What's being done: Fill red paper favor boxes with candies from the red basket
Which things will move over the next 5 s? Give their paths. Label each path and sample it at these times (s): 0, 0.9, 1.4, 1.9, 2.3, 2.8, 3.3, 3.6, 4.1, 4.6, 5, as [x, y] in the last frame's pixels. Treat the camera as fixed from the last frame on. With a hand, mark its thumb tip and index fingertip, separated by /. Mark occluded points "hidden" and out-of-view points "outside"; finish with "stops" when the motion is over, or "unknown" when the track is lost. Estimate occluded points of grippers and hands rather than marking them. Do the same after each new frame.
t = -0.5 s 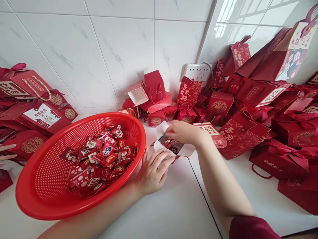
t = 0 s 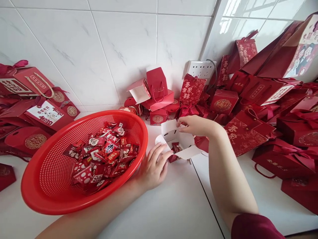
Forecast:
small red favor box with gold emblem and white flaps: [176, 144] [156, 143] [159, 140] [158, 140] [157, 139] [174, 138] [176, 137] [175, 144] [165, 147] [173, 148] [183, 153]
left hand: [165, 162]/[171, 153] [167, 171]/[178, 159] [166, 171]/[175, 162] [166, 170]/[175, 162] [167, 169]/[176, 158] [169, 166]/[178, 157] [168, 167]/[176, 162] [178, 187]/[183, 190] [170, 175]/[181, 178] [162, 161]/[154, 146] [168, 165]/[161, 155]
right hand: [182, 127]/[178, 128] [132, 142]/[126, 148] [130, 147]/[125, 146] [131, 148]/[128, 146] [130, 131]/[126, 133] [176, 125]/[173, 128] [179, 126]/[181, 131] [172, 131]/[180, 140] [168, 126]/[164, 131] [173, 125]/[169, 130] [171, 129]/[169, 134]

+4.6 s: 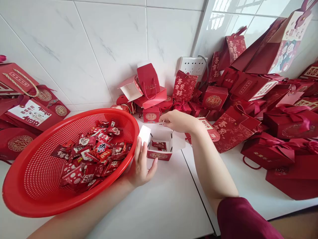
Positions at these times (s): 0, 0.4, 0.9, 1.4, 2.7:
small red favor box with gold emblem and white flaps: [160, 145] [167, 147] [164, 145] [158, 143] [159, 144]
left hand: [154, 158]/[143, 144] [160, 162]/[150, 153] [159, 159]/[163, 151] [151, 151]/[152, 145] [154, 155]/[159, 142]
right hand: [164, 123]/[161, 127] [162, 126]/[160, 131] [169, 126]/[171, 126] [154, 138]/[161, 133] [159, 135]/[158, 134]

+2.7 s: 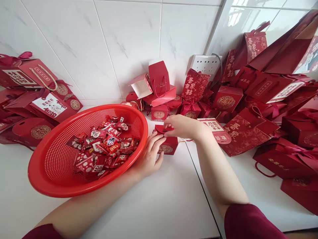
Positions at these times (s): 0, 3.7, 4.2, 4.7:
left hand: [161, 152]/[166, 139] [166, 184]/[169, 167] [159, 167]/[162, 152] [158, 169]/[161, 153]

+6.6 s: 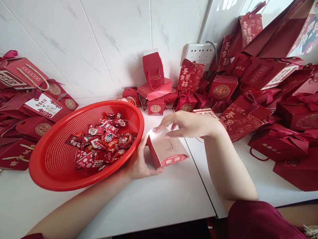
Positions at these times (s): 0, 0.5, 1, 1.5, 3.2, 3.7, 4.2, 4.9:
red favor box with rounded lettered flap: [166, 149] [167, 154] [169, 150] [164, 144] [159, 141] [157, 145] [175, 157] [163, 140]
red and white dotted candy packet: hidden hidden hidden hidden hidden [129, 120] [174, 124] hidden
left hand: [162, 170]/[144, 136] [163, 173]/[148, 140] [165, 175]/[151, 134] [164, 164]/[147, 129] [163, 164]/[158, 140] [163, 163]/[154, 133] [163, 173]/[158, 140] [163, 161]/[154, 134]
right hand: [169, 135]/[154, 135] [163, 132]/[159, 137] [163, 128]/[161, 132] [180, 128]/[192, 127] unknown

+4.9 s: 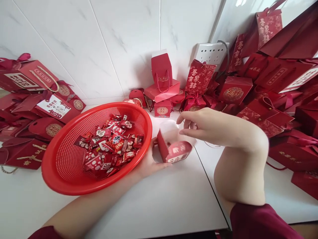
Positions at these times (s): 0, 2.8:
red favor box with rounded lettered flap: [173, 145] [171, 156]
left hand: [173, 165]/[163, 138] [175, 176]/[166, 139]
right hand: [183, 129]/[179, 126] [133, 155]/[113, 151]

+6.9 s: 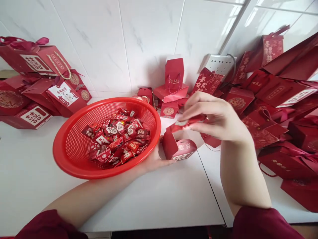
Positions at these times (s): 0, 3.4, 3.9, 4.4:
left hand: [178, 163]/[174, 133] [176, 155]/[170, 135] stops
right hand: [186, 129]/[180, 123] [195, 133]/[194, 132] [189, 137]/[186, 133] unknown

